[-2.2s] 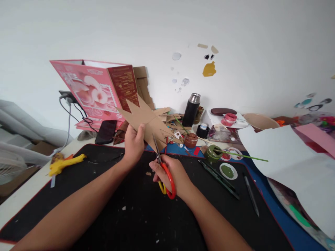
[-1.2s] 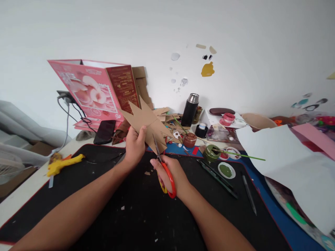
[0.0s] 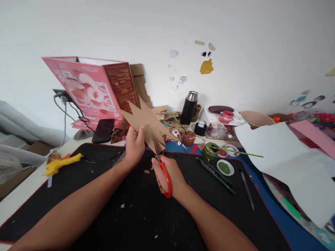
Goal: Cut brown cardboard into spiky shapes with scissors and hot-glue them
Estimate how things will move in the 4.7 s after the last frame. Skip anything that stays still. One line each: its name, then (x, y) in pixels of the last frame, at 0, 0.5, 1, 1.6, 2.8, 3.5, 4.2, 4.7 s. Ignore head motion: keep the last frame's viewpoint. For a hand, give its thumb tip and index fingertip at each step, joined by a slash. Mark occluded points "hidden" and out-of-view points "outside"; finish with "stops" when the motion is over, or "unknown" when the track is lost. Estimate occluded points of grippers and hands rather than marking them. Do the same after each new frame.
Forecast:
spiky brown cardboard cutout: (146, 122) (145, 122) (119, 110) (145, 117) (150, 124) (147, 121) stops
red and yellow handled scissors: (162, 171) (161, 170) (159, 171) (172, 158) (173, 157) (173, 157) (171, 158) (170, 159)
left hand: (143, 124)/(143, 125) (143, 124)/(143, 125) (119, 108)/(119, 115) (141, 114)/(140, 119) (146, 119)/(146, 123) (142, 117)/(143, 118) (146, 119)/(146, 122) (144, 118)/(143, 121)
right hand: (151, 159)/(154, 169) (150, 158)/(154, 168) (147, 162)/(150, 168) (164, 142)/(163, 152) (163, 145)/(163, 151) (164, 143)/(163, 150) (162, 145)/(163, 152) (160, 148)/(161, 152)

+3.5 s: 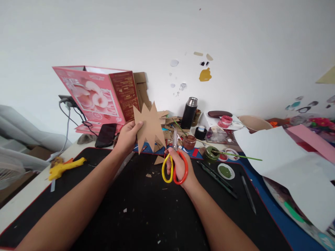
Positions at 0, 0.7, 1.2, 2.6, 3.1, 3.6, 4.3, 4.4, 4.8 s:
spiky brown cardboard cutout: (149, 125) (151, 129) (149, 128) (156, 127) (155, 138) (154, 139) (141, 138) (131, 134) (129, 133)
red and yellow handled scissors: (175, 160) (173, 161) (172, 162) (177, 160) (178, 160) (175, 162) (169, 166) (170, 165) (165, 167)
left hand: (145, 121)/(145, 123) (148, 123)/(148, 127) (147, 123)/(145, 126) (144, 127)/(152, 127) (143, 138)/(152, 138) (133, 132)/(140, 135) (137, 138)/(136, 138) (128, 134)/(127, 135) (124, 132)/(122, 133)
right hand: (166, 146)/(165, 154) (164, 149)/(165, 155) (162, 151)/(163, 156) (172, 142)/(166, 152) (171, 144)/(171, 156) (165, 149)/(167, 158) (157, 154)/(160, 161) (160, 151)/(160, 159) (155, 156)/(156, 164)

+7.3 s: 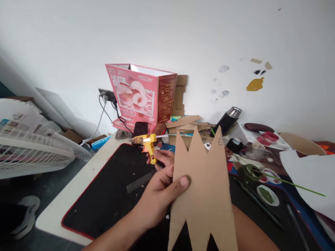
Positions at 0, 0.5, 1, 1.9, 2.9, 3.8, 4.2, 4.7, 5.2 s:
spiky brown cardboard cutout: (202, 192) (160, 130) (153, 131) (190, 154) (191, 161) (167, 147) (172, 144) (169, 141) (167, 139)
yellow hot glue gun: (148, 144) (188, 150) (193, 156) (204, 150) (206, 150) (205, 152) (202, 153) (199, 156) (202, 156)
left hand: (189, 177)/(192, 183) (155, 128)/(154, 131) (148, 133)/(150, 130) (185, 156)/(181, 155) (180, 159)/(190, 153) (170, 148)/(174, 142) (166, 147)/(174, 139) (162, 145)/(171, 138) (161, 144)/(168, 137)
right hand: (151, 149)/(148, 153) (196, 155)/(189, 162) (195, 161)/(187, 166) (207, 153)/(199, 159) (202, 156)/(197, 154) (213, 158)/(195, 166) (206, 159)/(194, 167) (209, 161)/(190, 170) (215, 158)/(194, 166)

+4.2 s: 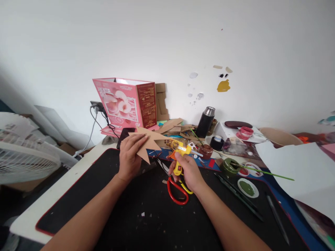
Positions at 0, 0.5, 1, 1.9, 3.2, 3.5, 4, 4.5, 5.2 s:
spiky brown cardboard cutout: (147, 142) (146, 140) (145, 139) (145, 140) (142, 140) stops
yellow hot glue gun: (180, 150) (177, 153) (179, 152) (171, 158) hidden (177, 154) (187, 147) stops
left hand: (142, 145)/(148, 136) (140, 145)/(148, 137) (140, 144)/(145, 137) (141, 144)/(146, 137) (138, 144)/(143, 140) (139, 144)/(142, 139) stops
right hand: (175, 151)/(169, 163) (176, 153)/(165, 165) (180, 148)/(166, 159) (174, 156)/(156, 169) unknown

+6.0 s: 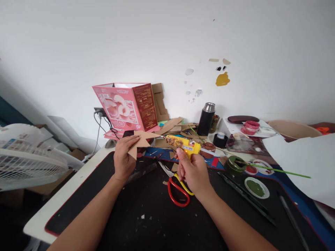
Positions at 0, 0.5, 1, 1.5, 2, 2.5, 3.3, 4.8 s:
right hand: (177, 146)/(177, 165) (176, 146)/(178, 167) (176, 147)/(180, 169) (177, 146)/(179, 167) (177, 146)/(180, 167) (177, 146)/(181, 167) (176, 147)/(177, 166) (181, 145)/(184, 169)

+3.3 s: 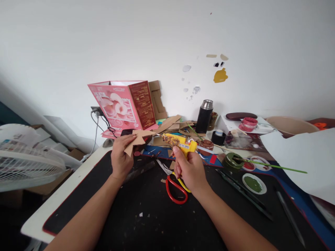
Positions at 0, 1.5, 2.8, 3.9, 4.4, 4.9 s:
spiky brown cardboard cutout: (138, 138) (141, 140) (90, 129) (151, 149) (154, 153) (150, 157)
yellow hot glue gun: (182, 144) (186, 142) (121, 176) (123, 185) stops
left hand: (132, 143)/(136, 137) (135, 145)/(140, 138) (91, 134)/(88, 129) (149, 147)/(149, 142) (133, 136)/(130, 120) (144, 152)/(143, 142)
right hand: (173, 145)/(175, 164) (177, 142)/(181, 166) (128, 178)/(132, 174) (163, 151)/(162, 152) (158, 161)/(165, 168) (159, 165)/(156, 166)

